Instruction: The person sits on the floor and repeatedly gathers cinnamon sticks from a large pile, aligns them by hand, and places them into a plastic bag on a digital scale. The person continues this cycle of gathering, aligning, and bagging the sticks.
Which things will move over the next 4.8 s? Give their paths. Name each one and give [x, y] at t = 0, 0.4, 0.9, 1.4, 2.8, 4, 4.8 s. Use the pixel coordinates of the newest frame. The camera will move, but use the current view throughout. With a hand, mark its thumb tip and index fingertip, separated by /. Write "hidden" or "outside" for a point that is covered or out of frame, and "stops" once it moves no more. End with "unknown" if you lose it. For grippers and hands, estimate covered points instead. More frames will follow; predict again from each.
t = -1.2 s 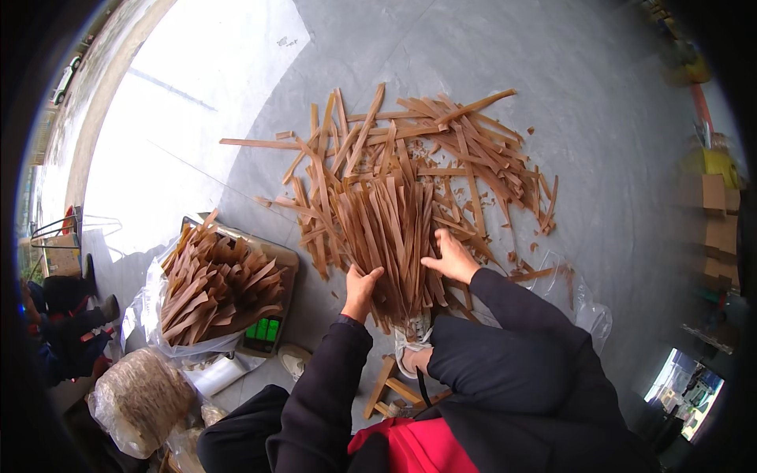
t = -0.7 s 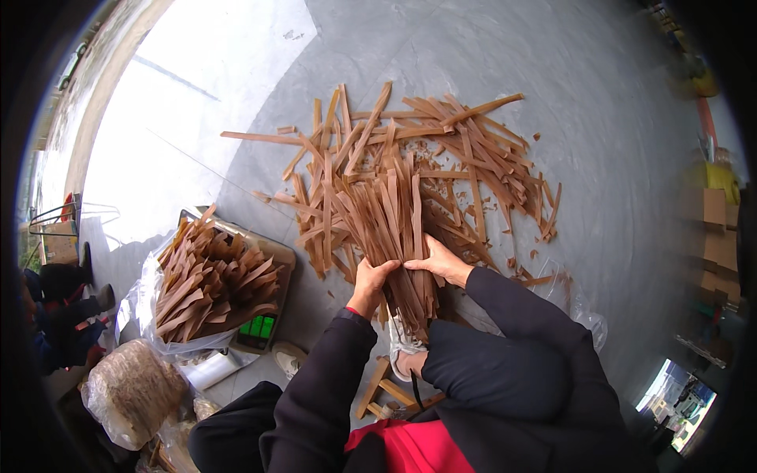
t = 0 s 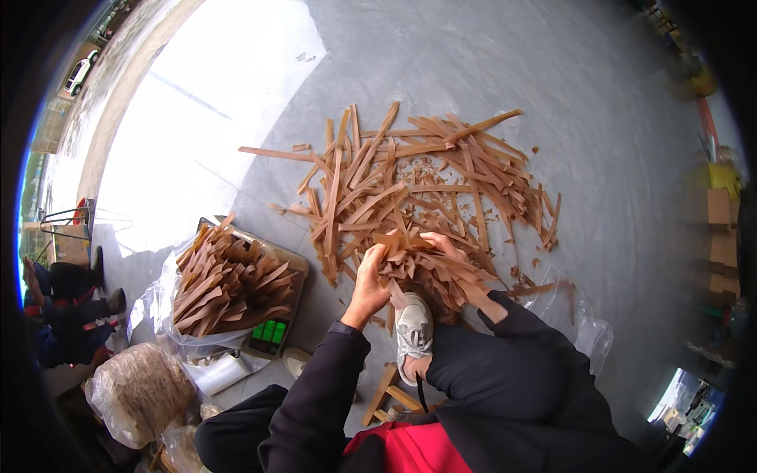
bundle of cinnamon sticks: [420, 267] [405, 264] [405, 265] [376, 218] [323, 411] [362, 358] [355, 346]
left hand: [404, 276]/[392, 242] [401, 270]/[394, 240] [400, 272]/[392, 239] [373, 253]/[372, 226] [333, 424]/[331, 385] [361, 373]/[361, 353] [350, 387]/[342, 360]
right hand: [425, 260]/[424, 235] [415, 270]/[407, 241] [411, 272]/[399, 229] [390, 234]/[385, 207] [327, 441]/[341, 378] [377, 381]/[371, 359] [381, 373]/[370, 356]

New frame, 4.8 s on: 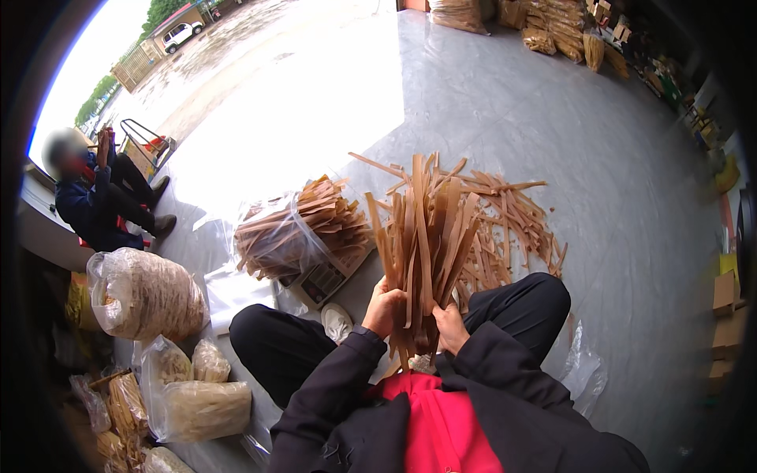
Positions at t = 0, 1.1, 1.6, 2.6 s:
bundle of cinnamon sticks: [419, 266] [425, 288] stops
left hand: [406, 293]/[408, 270] [429, 333]/[402, 280] [411, 276]/[393, 248] [393, 185]/[375, 187]
right hand: [426, 301]/[421, 288] [410, 317]/[405, 302] [411, 314]/[402, 309] [410, 310]/[403, 310]

